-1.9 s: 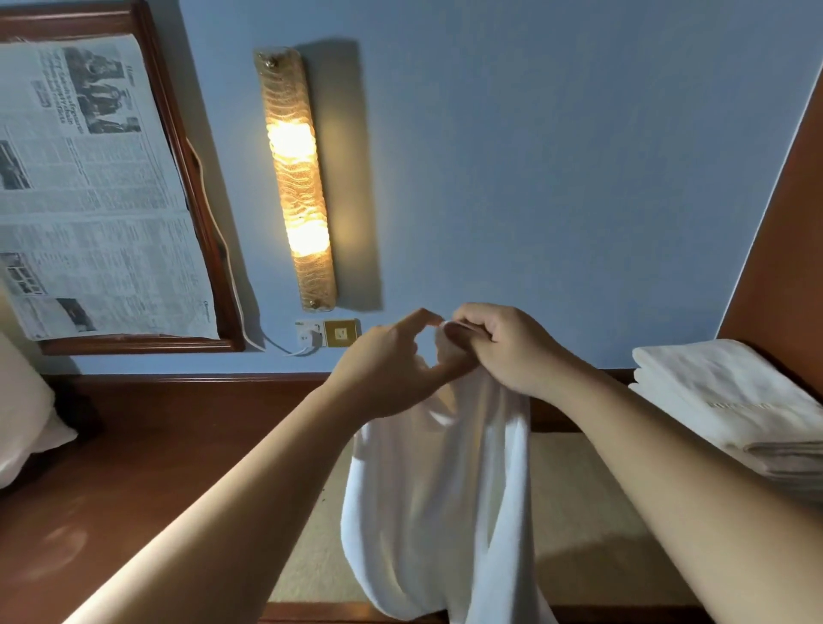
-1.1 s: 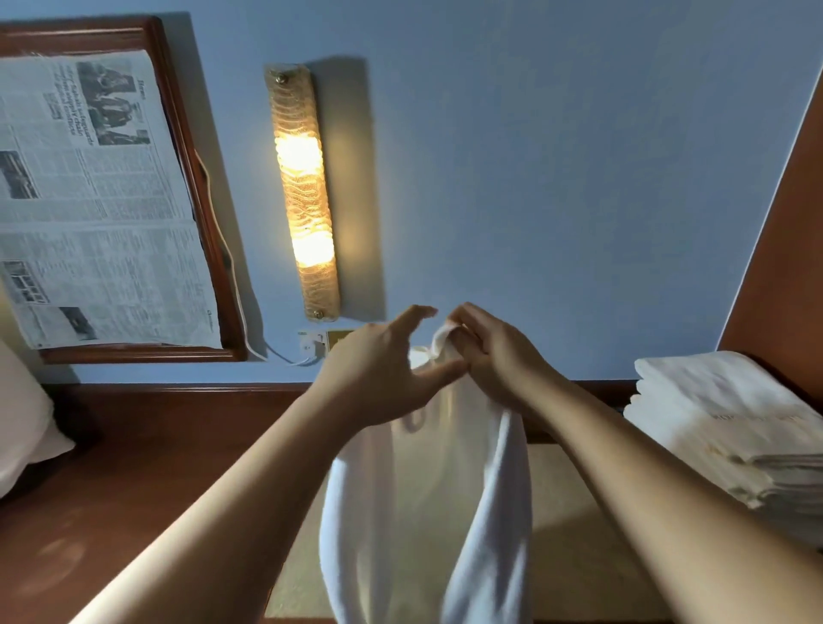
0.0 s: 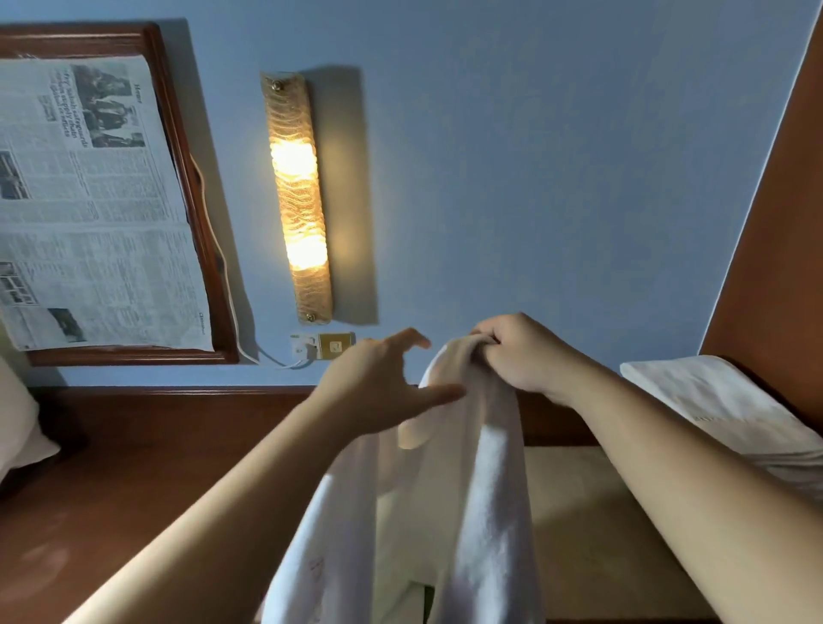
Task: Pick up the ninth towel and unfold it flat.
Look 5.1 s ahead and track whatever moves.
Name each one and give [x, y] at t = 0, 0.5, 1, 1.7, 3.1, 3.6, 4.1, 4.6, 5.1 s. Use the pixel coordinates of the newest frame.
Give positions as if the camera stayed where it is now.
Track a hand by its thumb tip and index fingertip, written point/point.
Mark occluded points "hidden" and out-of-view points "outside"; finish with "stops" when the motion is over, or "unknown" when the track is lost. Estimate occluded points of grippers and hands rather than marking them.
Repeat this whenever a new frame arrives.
white towel: [424, 502] [449, 479] [394, 493] [383, 498] [438, 499] [459, 508] [426, 487] [459, 529] [465, 510]
left hand: [458, 388]/[426, 351] [418, 329]/[409, 353] [424, 327]/[370, 346] [435, 333]/[370, 353] [419, 325]/[413, 333] [476, 383]/[453, 350] [368, 334]/[368, 351] [485, 400]/[469, 399] [444, 363]/[433, 366]
right hand: [478, 347]/[471, 362] [450, 347]/[467, 315] [449, 363]/[441, 368] [440, 346]/[441, 350] [465, 344]/[466, 342] [476, 362]/[488, 376] [530, 396]/[534, 393] [485, 367]/[486, 380] [508, 372]/[519, 382]

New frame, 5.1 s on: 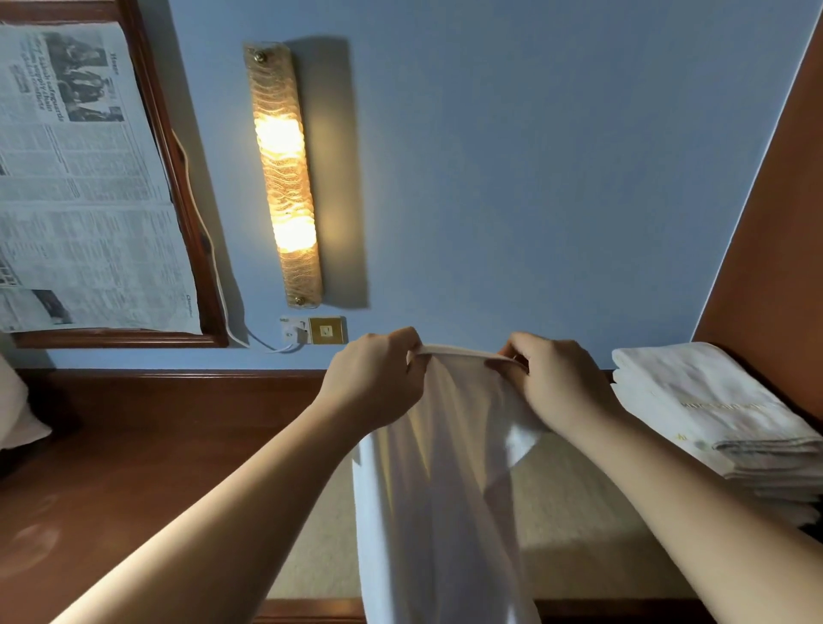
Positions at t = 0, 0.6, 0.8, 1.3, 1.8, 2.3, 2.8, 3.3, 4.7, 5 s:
white towel: [444, 495] [422, 507] [436, 500] [473, 492] [479, 509] [489, 523] [477, 499] [449, 493] [475, 470] [484, 455]
left hand: [426, 347]/[415, 351] [421, 360]/[418, 342] [421, 366]/[420, 330] [450, 345]/[467, 323] [452, 350]/[471, 326] [504, 430]/[488, 418] [475, 370]/[473, 393] [484, 358]/[483, 363] [499, 294]/[479, 301] [502, 246]/[482, 262]
right hand: [491, 357]/[503, 368] [470, 367]/[466, 378] [455, 371]/[446, 383] [476, 377]/[463, 373] [468, 392]/[465, 393] [480, 407]/[491, 403] [499, 377]/[479, 359] [495, 373]/[482, 345] [503, 310]/[493, 280] [513, 257]/[492, 249]

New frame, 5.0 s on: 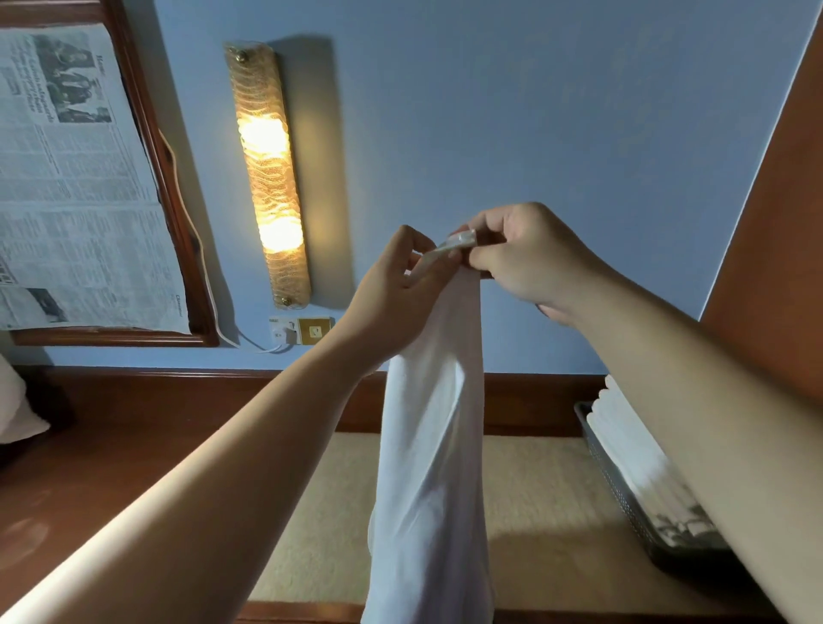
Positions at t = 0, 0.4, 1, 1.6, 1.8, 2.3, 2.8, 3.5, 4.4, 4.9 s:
white towel: [431, 463] [444, 422] [425, 506] [407, 526] [409, 512] [409, 514] [439, 596] [419, 456] [312, 482] [321, 511]
left hand: [454, 247]/[436, 263] [452, 332]/[436, 347] [314, 446]/[306, 449] [436, 357]/[418, 340] [434, 356]/[416, 361] [424, 353]/[416, 372] [481, 454]/[476, 446] [465, 325]/[433, 321] [298, 394]/[268, 395] [283, 429]/[263, 424]
right hand: [468, 259]/[446, 250] [491, 248]/[467, 235] [570, 312]/[555, 296] [428, 347]/[423, 329] [422, 355]/[428, 344] [441, 354]/[450, 386] [467, 436]/[461, 449] [508, 306]/[500, 313] [450, 316]/[445, 330] [468, 355]/[451, 362]

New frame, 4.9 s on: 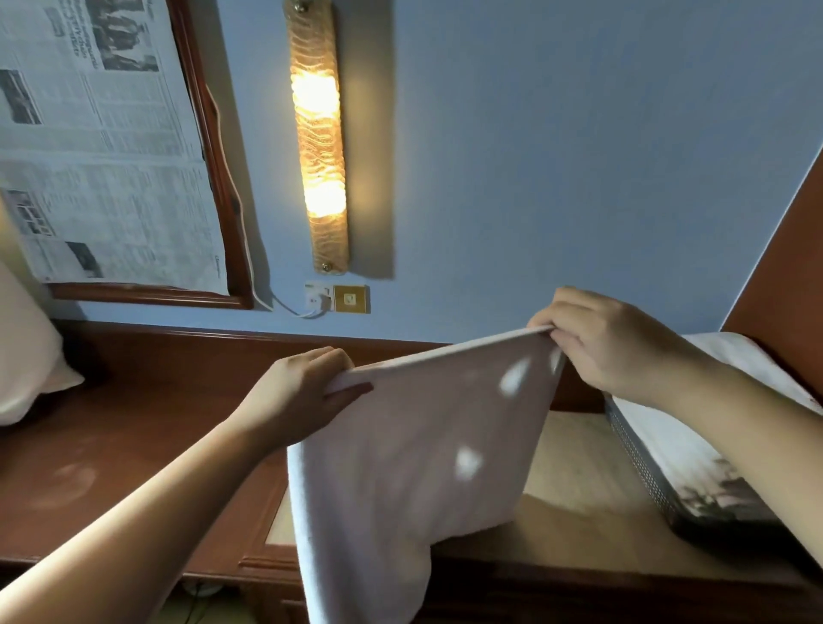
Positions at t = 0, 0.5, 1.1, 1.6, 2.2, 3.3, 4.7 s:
white towel: [411, 463] [470, 471] [473, 502] [463, 520] [452, 550] [438, 566] [356, 589]
left hand: [365, 387]/[345, 382] [373, 407]/[354, 408] [347, 406]/[335, 403] [330, 426]/[329, 415] [316, 453]/[312, 454] [439, 484]/[419, 465] [309, 535]/[295, 528]
right hand: [558, 324]/[538, 330] [656, 302]/[622, 294] [689, 359]/[673, 355] [695, 422]/[675, 412] [631, 470]/[611, 452] [463, 487]/[465, 493] [410, 519]/[404, 526]

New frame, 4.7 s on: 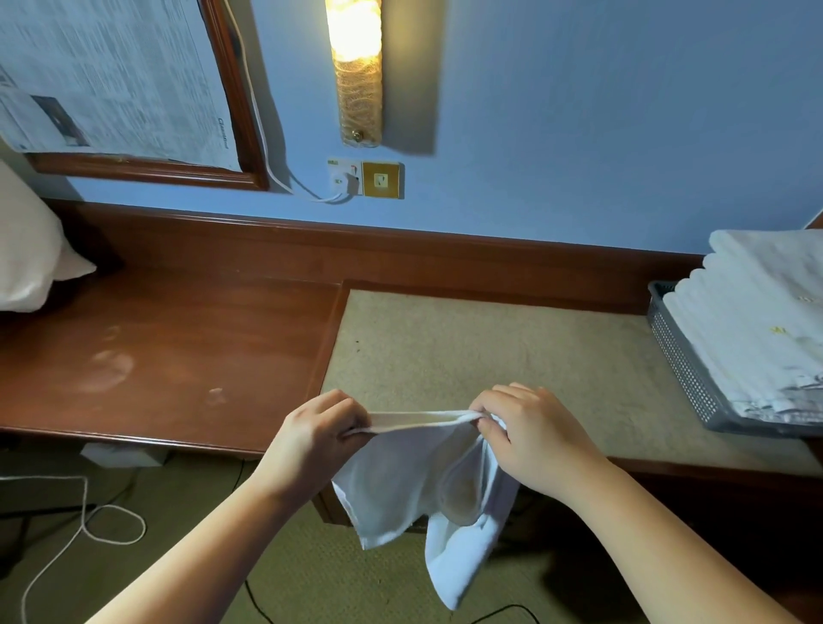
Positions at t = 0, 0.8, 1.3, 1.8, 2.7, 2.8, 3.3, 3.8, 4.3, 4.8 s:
white towel: [431, 482] [406, 477] [491, 426] [580, 438] [605, 612] [587, 621] [541, 505] [534, 397] [502, 394] [494, 366]
left hand: [374, 431]/[360, 425] [339, 365]/[346, 363] [354, 283]/[339, 296] [401, 261]/[403, 266] [430, 431]/[344, 425] [424, 443]/[343, 437] [426, 375]/[388, 356] [444, 314]/[421, 313] [434, 308]/[414, 309] [428, 292]/[412, 291]
right hand: [483, 420]/[477, 426] [537, 409]/[535, 380] [689, 309]/[701, 321] outside outside outside [703, 397]/[728, 404] [624, 332]/[637, 338] [566, 327]/[597, 344] [552, 298]/[579, 307]

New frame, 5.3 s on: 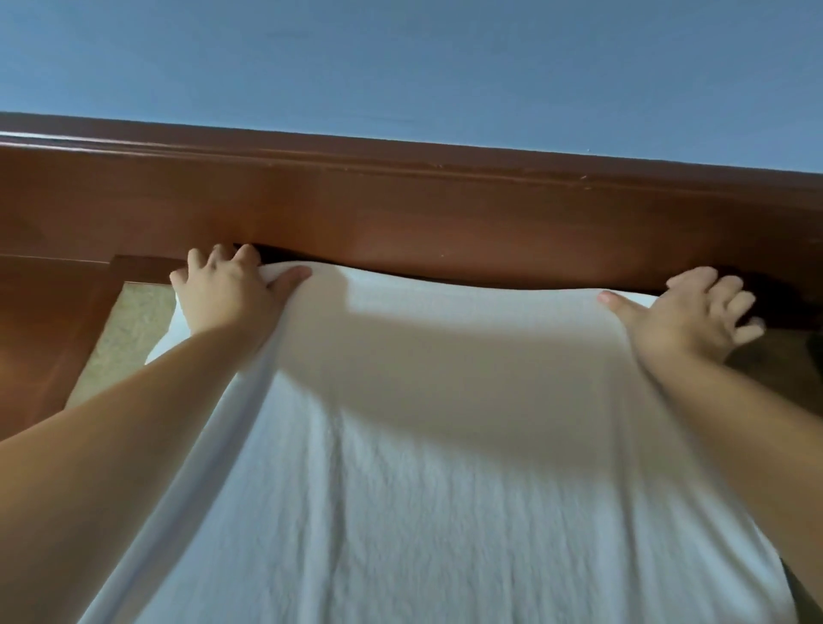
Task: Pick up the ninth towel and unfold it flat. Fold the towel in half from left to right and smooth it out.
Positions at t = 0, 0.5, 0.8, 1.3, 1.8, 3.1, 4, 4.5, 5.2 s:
white towel: [444, 470] [410, 494] [378, 500] [383, 529] [368, 536] [441, 517] [446, 567] [406, 548] [284, 546]
left hand: [306, 268]/[251, 288] [186, 261]/[177, 265] [186, 289]/[175, 299] [118, 426]/[98, 435] [527, 479]/[451, 401] [554, 474]/[468, 395] [456, 565]/[407, 487] outside outside
right hand: [606, 297]/[676, 296] [520, 320]/[567, 295] [520, 324]/[565, 298] [519, 323]/[563, 297] [516, 326]/[555, 299] [701, 314]/[710, 309] outside/[701, 613] outside [114, 384]/[95, 381]

